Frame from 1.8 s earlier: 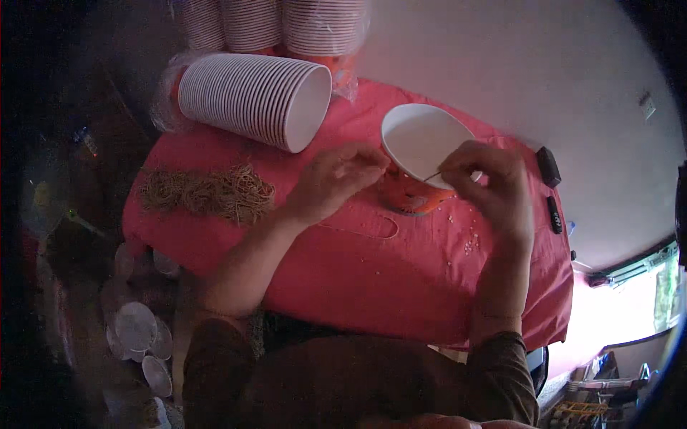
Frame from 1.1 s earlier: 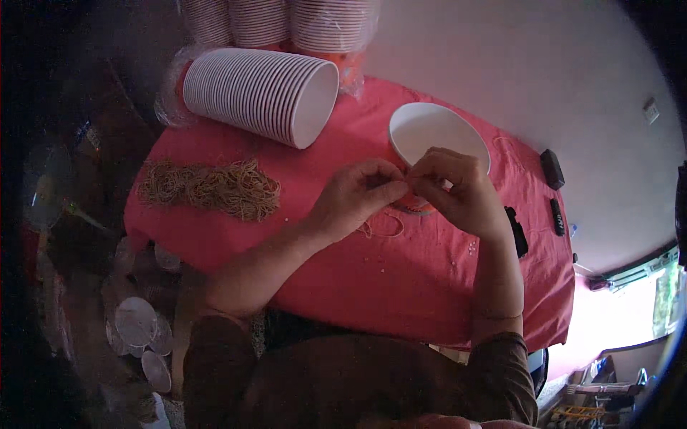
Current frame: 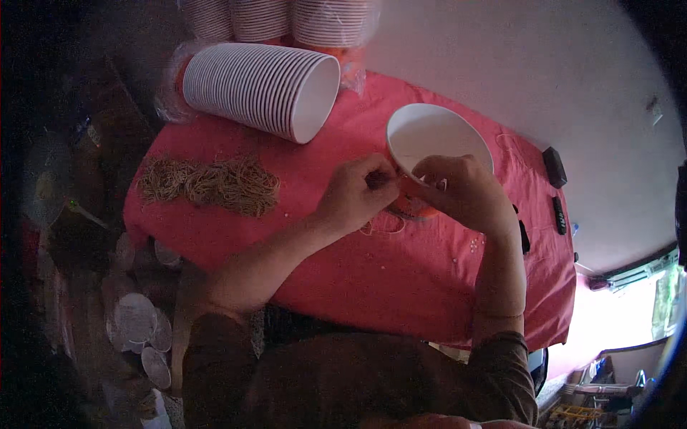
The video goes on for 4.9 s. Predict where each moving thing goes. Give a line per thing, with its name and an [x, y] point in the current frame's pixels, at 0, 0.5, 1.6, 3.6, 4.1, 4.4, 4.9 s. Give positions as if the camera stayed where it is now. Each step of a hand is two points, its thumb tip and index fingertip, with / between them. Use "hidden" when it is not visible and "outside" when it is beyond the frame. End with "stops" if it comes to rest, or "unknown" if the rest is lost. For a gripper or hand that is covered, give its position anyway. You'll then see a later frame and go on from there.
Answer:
orange and white paper bucket: [436, 154] [434, 159] [439, 175] stops
piece of brown twine: [399, 222] [400, 182] [458, 162] [382, 188] [381, 191] [381, 194] [416, 186]
left hand: [395, 182]/[388, 182] [395, 185]/[392, 181] [380, 167]/[388, 170] [377, 162]/[379, 160] [375, 167]/[377, 165] [376, 170]/[379, 167] [394, 190]/[398, 182]
right hand: [426, 186]/[425, 175] [420, 178]/[411, 168] [608, 163]/[610, 153] [468, 216]/[466, 206] [469, 209]/[469, 199] [461, 212]/[461, 208] [445, 161]/[433, 157]

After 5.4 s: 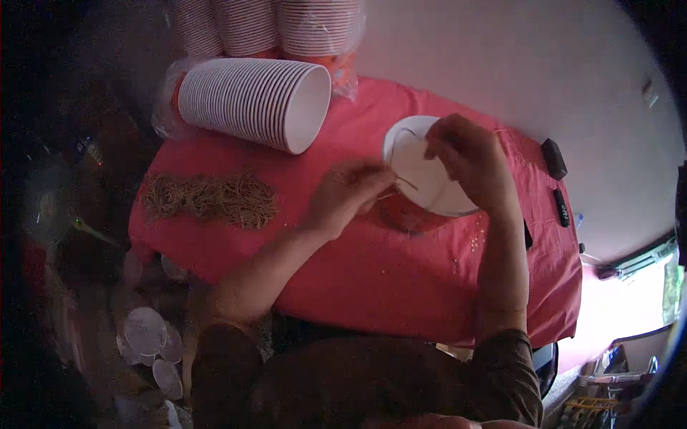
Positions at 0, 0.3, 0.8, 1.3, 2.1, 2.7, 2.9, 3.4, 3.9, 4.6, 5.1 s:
piece of brown twine: [406, 180] [401, 174] [404, 167] [402, 185] [403, 192] [393, 183] [393, 183] [391, 181] [388, 175] [397, 170] [398, 172]
left hand: [388, 176]/[390, 177] [379, 170]/[384, 167] [384, 171]/[389, 174] [387, 182]/[392, 183] [394, 193]/[395, 188] [386, 191]/[386, 182] [385, 191]/[385, 184] [379, 175]/[383, 174] [374, 168]/[381, 172] [380, 171]/[384, 168] [378, 170]/[380, 164]
right hand: [438, 147]/[433, 142] [429, 178]/[429, 158] [430, 170]/[431, 160] [416, 186]/[415, 173] [407, 185]/[409, 181] [402, 182]/[402, 182] [402, 182]/[404, 186] [400, 187]/[399, 173] [403, 182]/[397, 168] [415, 172]/[413, 166] [417, 174]/[414, 169]

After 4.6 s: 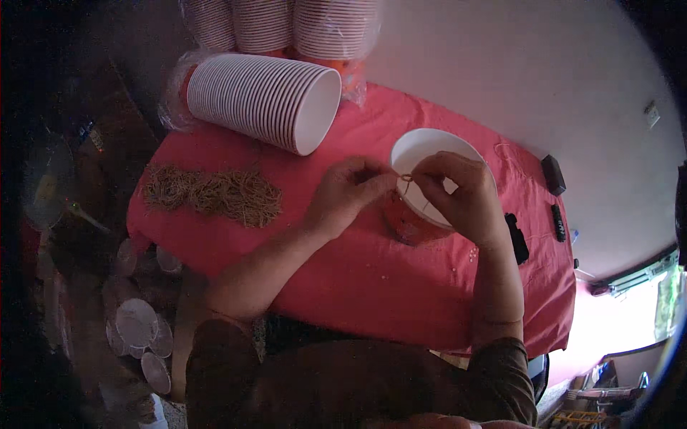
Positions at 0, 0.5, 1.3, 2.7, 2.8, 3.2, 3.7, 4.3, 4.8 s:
right hand: [424, 181]/[422, 175] [426, 183]/[423, 178] [420, 186]/[416, 182] [420, 181]/[429, 176] [419, 181]/[429, 175] [437, 169]/[434, 159] [421, 189]/[418, 177] [424, 188]/[423, 182] [425, 179]/[424, 173]

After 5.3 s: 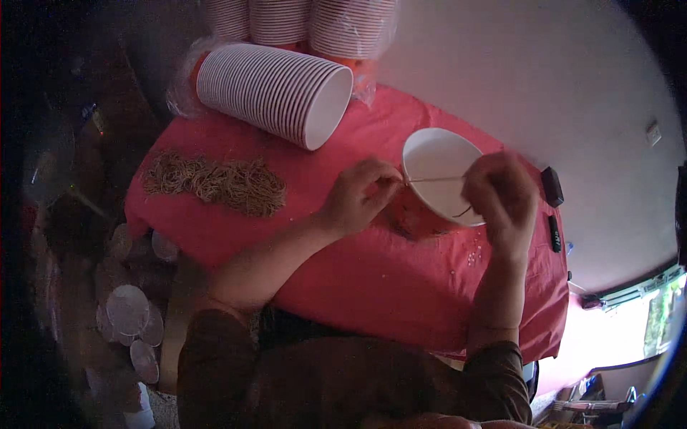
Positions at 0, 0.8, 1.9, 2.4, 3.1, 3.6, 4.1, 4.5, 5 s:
orange and white paper bucket: [440, 184] [449, 188] [448, 190] [450, 189] [449, 190] [426, 171] [445, 166] [418, 173] [424, 170]
piece of brown twine: [440, 179] [393, 220] [390, 223] [383, 224] [373, 225] [368, 190] [475, 150] [509, 156] [492, 178]
left hand: [396, 187]/[396, 177] [394, 195]/[402, 203] [405, 196]/[407, 203] [405, 198]/[405, 202] [401, 195]/[401, 197] [354, 138]/[371, 139] [401, 201]/[409, 178] [370, 152]/[373, 136] [407, 215]/[416, 197]
right hand: [479, 183]/[478, 172] [393, 276]/[394, 269] [379, 277]/[383, 271] [372, 273]/[372, 268] [361, 271]/[351, 264] [395, 264]/[374, 245] [513, 163]/[508, 134] [543, 172]/[534, 160] [525, 178]/[515, 163]

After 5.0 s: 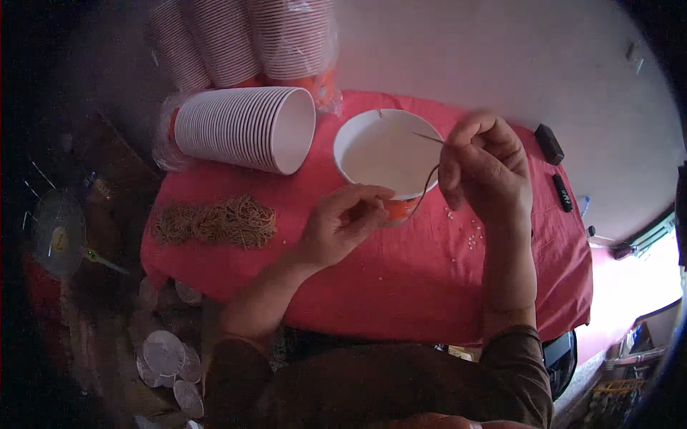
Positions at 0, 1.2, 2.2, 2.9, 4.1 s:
orange and white paper bucket: [388, 164] [391, 158] [387, 164] [403, 143] [402, 165]
piece of brown twine: [435, 156] [364, 147] [373, 155] [396, 146] [405, 153]
left hand: [380, 212]/[385, 192] [379, 207]/[393, 211] [382, 206]/[379, 186] [374, 209]/[377, 196] [367, 198]/[373, 180]
right hand: [474, 146]/[456, 133] [387, 224]/[361, 186] [420, 173]/[417, 167] [408, 189]/[411, 185] [400, 208]/[394, 197]

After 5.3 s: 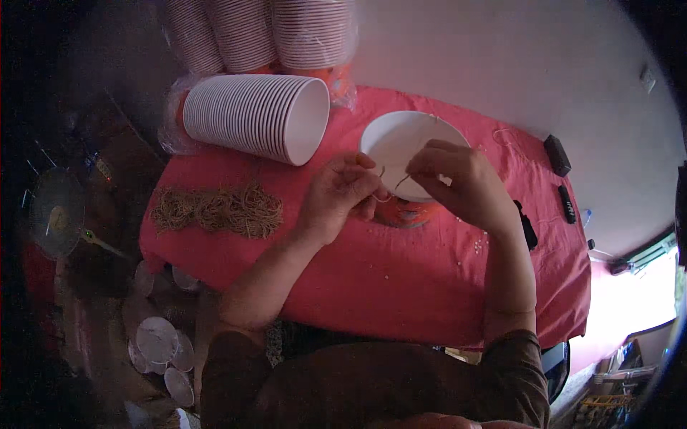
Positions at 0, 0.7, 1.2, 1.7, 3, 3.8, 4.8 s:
piece of brown twine: [400, 182] [392, 186] [391, 183] [399, 175] [388, 185] [386, 184] [380, 182]
left hand: [372, 176]/[372, 170] [384, 188]/[389, 188] [383, 187]/[388, 185] [380, 184]/[384, 183] [383, 193]/[382, 185] [377, 182]/[379, 181] [368, 174]/[378, 180]
right hand: [426, 174]/[420, 169] [416, 176]/[408, 161] [409, 188]/[407, 178] [429, 170]/[429, 164] [399, 180]/[402, 177] [396, 187]/[400, 177] [397, 187]/[392, 177]

